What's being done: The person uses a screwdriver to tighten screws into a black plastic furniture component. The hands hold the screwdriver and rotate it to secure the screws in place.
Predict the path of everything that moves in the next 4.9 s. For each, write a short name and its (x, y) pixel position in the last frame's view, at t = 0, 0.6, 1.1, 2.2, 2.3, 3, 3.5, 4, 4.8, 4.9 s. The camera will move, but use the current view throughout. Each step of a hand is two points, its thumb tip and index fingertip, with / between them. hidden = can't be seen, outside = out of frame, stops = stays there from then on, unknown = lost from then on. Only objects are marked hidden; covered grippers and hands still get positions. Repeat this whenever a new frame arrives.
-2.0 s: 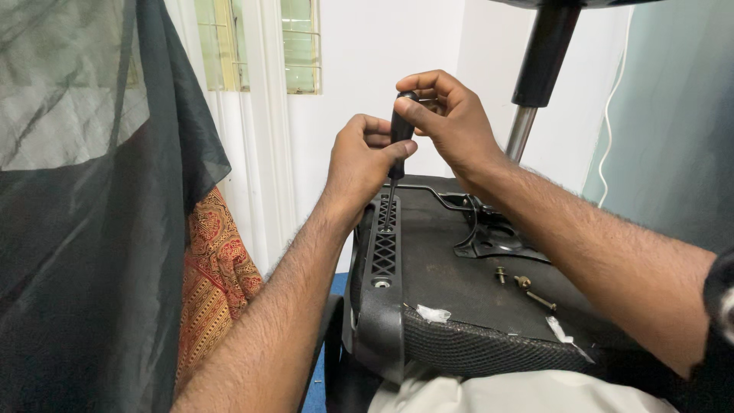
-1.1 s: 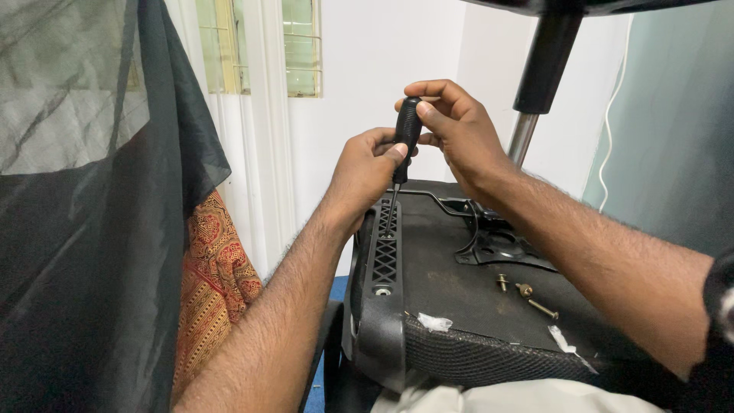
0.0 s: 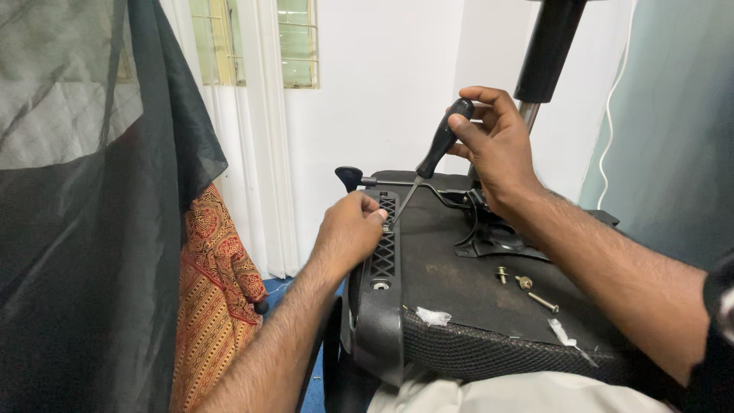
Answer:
black-handled screwdriver: (435, 155) (420, 151) (419, 143) (430, 151) (419, 148) (440, 166) (458, 185) (427, 158) (441, 164) (444, 166)
left hand: (383, 213)/(375, 212) (405, 257)/(377, 217) (394, 183)/(382, 166) (404, 207)/(401, 208) (403, 205)/(399, 208) (404, 214)/(402, 213) (385, 218)/(382, 227) (384, 224)/(380, 232) stops
right hand: (455, 121)/(461, 97) (434, 117)/(433, 89) (421, 115)/(426, 87) (440, 116)/(454, 90) (423, 110)/(434, 84) (453, 131)/(481, 109) (488, 157)/(513, 144) (433, 125)/(449, 99) (460, 128)/(480, 104) (465, 132)/(485, 107)

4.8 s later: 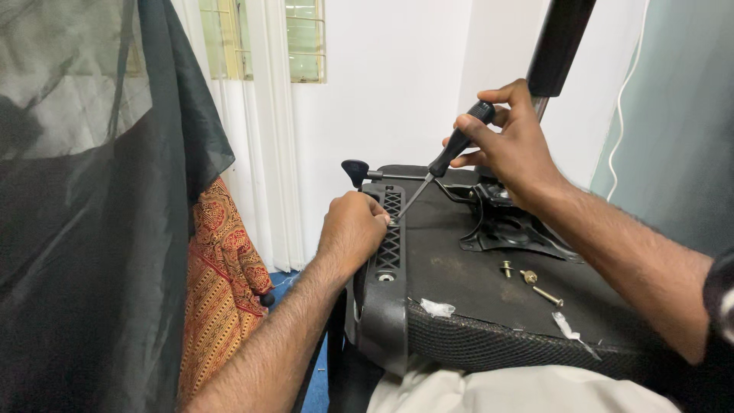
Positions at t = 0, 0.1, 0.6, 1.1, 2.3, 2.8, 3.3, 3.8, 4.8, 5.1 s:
black-handled screwdriver: (447, 156) (450, 157) (464, 176) (425, 147) (443, 154) (458, 168) (463, 172) (461, 173) (409, 141) (364, 145)
left hand: (385, 219)/(383, 223) (386, 220)/(383, 226) (386, 218)/(383, 223) (389, 219)/(384, 223) (389, 217)/(384, 224) (386, 219)/(387, 225) (387, 218)/(389, 222) (387, 221)/(389, 224) (385, 213)/(386, 220) (388, 204)/(379, 218)
right hand: (466, 119)/(487, 95) (471, 123)/(492, 98) (497, 145)/(517, 131) (434, 108)/(446, 82) (460, 119)/(474, 94) (486, 137)/(508, 114) (495, 144)/(518, 124) (496, 142)/(513, 127) (419, 113)/(424, 74) (355, 126)/(344, 78)

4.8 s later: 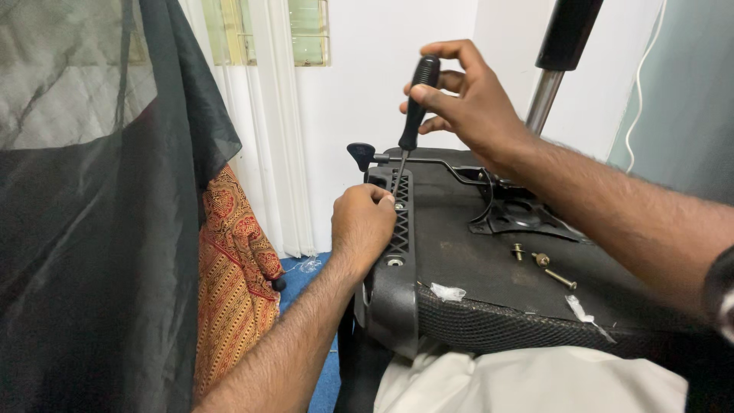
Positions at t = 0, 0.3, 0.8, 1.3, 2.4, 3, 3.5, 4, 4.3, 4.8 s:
black-handled screwdriver: (413, 123) (365, 127) (388, 124) (331, 150) (485, 203) (485, 212) (477, 211) (474, 214) stops
left hand: (389, 199)/(390, 206) (392, 189)/(383, 204) (389, 190)/(384, 199) (385, 189)/(381, 193) (424, 239)/(370, 197) (423, 290)/(368, 262) (432, 285)/(381, 243) (408, 235)/(367, 223) (390, 195)/(371, 219) (396, 203)/(388, 197)
right hand: (423, 92)/(427, 50) (356, 108)/(343, 56) (386, 100)/(396, 51) (309, 145)/(283, 101) (517, 207)/(511, 198) (503, 223)/(494, 208) (482, 219)/(480, 211) (479, 224)/(477, 211) (476, 222)/(473, 214) (476, 226)/(475, 220)

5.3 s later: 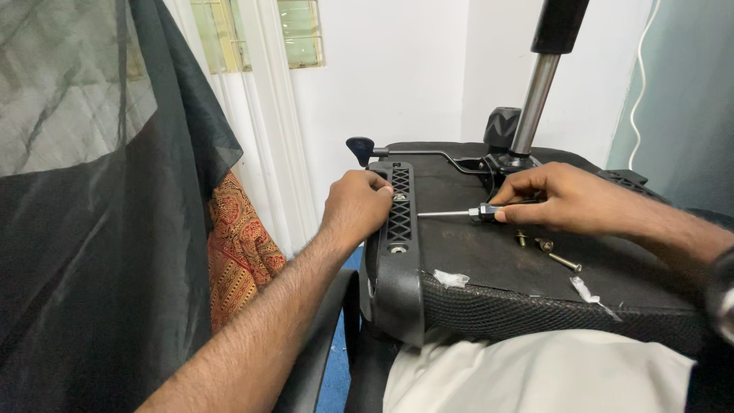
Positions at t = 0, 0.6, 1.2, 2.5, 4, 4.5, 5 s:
black-handled screwdriver: (487, 212) (480, 202) (472, 205) (478, 169) (422, 131) (443, 138) (464, 158)
left hand: (389, 190)/(387, 193) (417, 233)/(389, 190) (423, 224)/(393, 213) (403, 190)/(387, 194) (392, 192)/(383, 195) (394, 192)/(386, 196) (389, 186)/(385, 196)
right hand: (496, 219)/(497, 216) (484, 206)/(488, 207) (478, 212)/(476, 210) (491, 181)/(488, 162) (423, 113)/(425, 121) (454, 135)/(447, 122) (474, 159)/(479, 151)

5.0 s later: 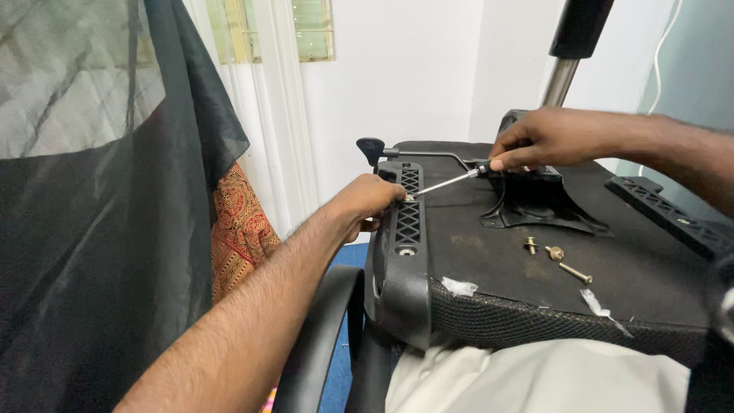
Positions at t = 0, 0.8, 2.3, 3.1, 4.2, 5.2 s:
black-handled screwdriver: (482, 170) (448, 86) (409, 88) (413, 90) (410, 91) (404, 93)
left hand: (404, 195)/(399, 204) (409, 170)/(418, 194) (416, 98)/(410, 102) (419, 99)/(413, 106) (419, 102)/(407, 105) (418, 105)/(418, 107)
right hand: (493, 171)/(497, 163) (471, 83)/(482, 57) (408, 72)/(408, 36) (411, 75)/(414, 41) (408, 69)/(408, 44) (406, 74)/(397, 48)

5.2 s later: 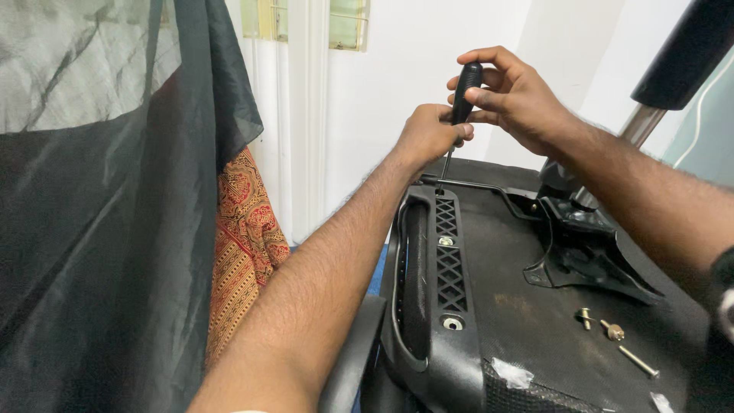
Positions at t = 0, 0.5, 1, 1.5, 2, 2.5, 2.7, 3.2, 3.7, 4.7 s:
left hand: (472, 130)/(469, 131) (481, 130)/(466, 131) (485, 136)/(450, 129) (473, 128)/(464, 130) (485, 133)/(455, 128) (473, 122)/(461, 118) (482, 129)/(455, 120) (477, 119)/(473, 121) (482, 124)/(457, 121) (488, 95)/(477, 102)
right hand: (471, 96)/(463, 62) (477, 69)/(473, 64) (478, 74)/(466, 66) (488, 69)/(473, 59) (481, 74)/(475, 63) (481, 77)/(476, 59) (475, 69)/(475, 62) (482, 68)/(470, 58) stops

